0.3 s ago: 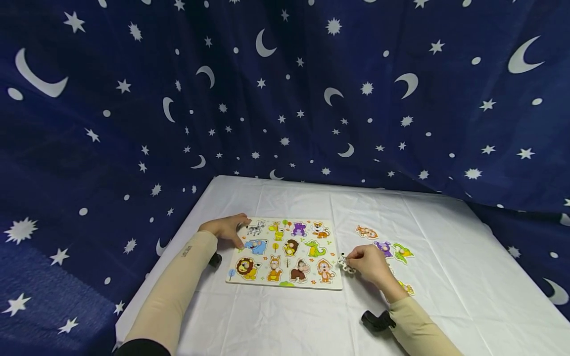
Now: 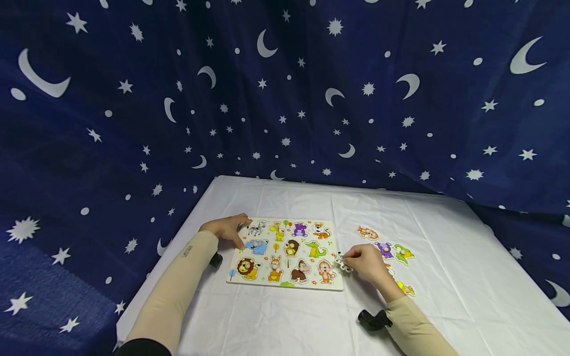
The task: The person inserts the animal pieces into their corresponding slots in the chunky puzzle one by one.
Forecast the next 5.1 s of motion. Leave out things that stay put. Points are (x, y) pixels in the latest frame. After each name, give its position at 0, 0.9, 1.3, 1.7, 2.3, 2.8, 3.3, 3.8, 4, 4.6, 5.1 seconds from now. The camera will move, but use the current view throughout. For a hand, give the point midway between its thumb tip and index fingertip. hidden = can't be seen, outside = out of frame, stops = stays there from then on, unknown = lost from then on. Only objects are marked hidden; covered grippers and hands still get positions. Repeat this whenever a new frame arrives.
black and white zebra puzzle piece: (343, 263) (333, 259) (326, 256) (319, 253) (308, 248) (299, 245) (291, 242) (284, 239) (281, 239) (274, 236) (268, 235)
right hand: (352, 264) (342, 258) (334, 255) (328, 252) (317, 248) (308, 245) (300, 242) (291, 238) (287, 237) (280, 236) (276, 235)

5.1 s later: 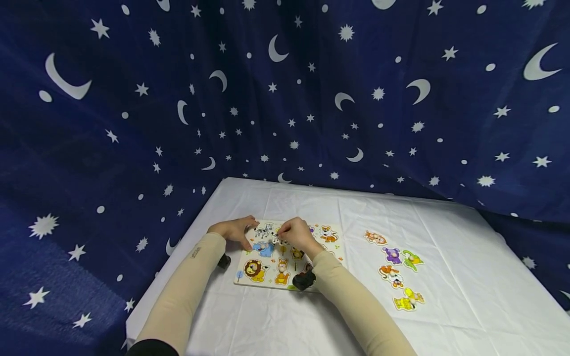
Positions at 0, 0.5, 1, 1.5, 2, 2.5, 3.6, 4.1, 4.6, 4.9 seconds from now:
black and white zebra puzzle piece: (276, 237) (274, 236) (272, 235) (268, 234) (266, 235) (264, 235) (261, 233) stops
right hand: (283, 237) (282, 233) (280, 234) (276, 234) (273, 235) (272, 235) (270, 233) stops

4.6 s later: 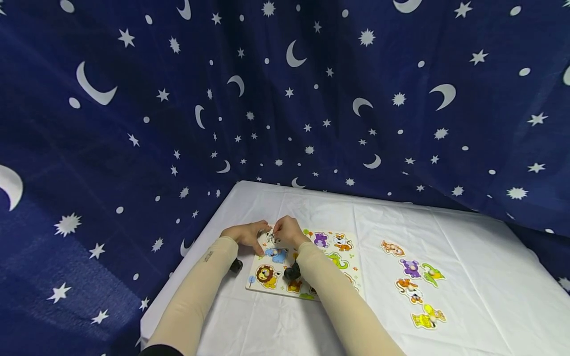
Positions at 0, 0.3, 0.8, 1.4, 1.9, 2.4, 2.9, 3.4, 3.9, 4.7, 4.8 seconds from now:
right hand: (281, 237) (280, 237) (280, 239) (284, 242) (289, 241) (299, 242) (311, 239) (324, 240) (348, 239) (386, 239) (390, 240)

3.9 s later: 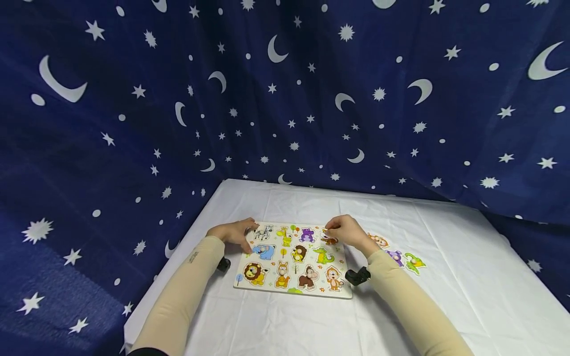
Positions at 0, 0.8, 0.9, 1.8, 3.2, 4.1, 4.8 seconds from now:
right hand: (333, 233) (371, 232) (374, 232) (386, 240) (385, 242) (383, 242) (378, 244)

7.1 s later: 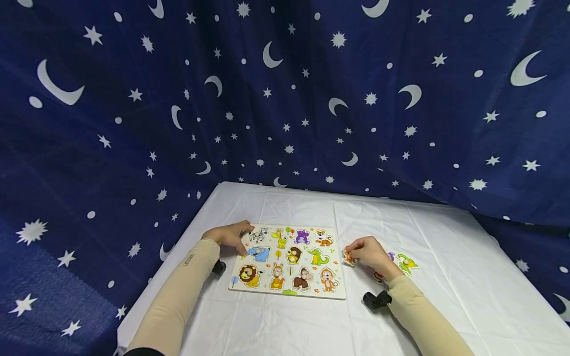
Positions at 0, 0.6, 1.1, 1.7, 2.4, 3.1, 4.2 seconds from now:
orange monkey puzzle piece: (349, 256) (345, 260) (342, 262) (340, 265) (337, 270) (331, 276) (328, 279)
right hand: (356, 258) (351, 260) (347, 264) (346, 269) (343, 273) (338, 279) (335, 283)

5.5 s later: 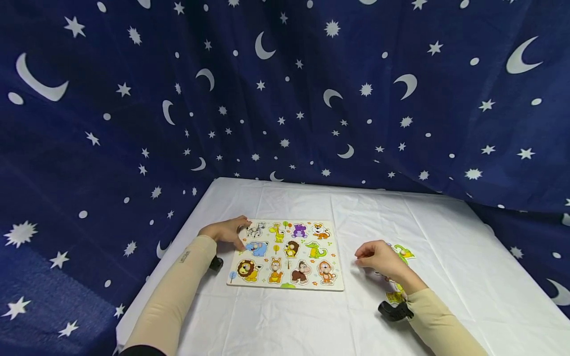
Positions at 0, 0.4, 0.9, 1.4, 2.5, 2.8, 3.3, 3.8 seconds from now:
orange tiger puzzle piece: (383, 270) (383, 270) (383, 271) (382, 271) (378, 270) (375, 269) (372, 269) (369, 267)
right hand: (363, 265) (382, 264) (391, 269) (392, 271) (388, 272) (386, 271) (383, 271) (380, 269)

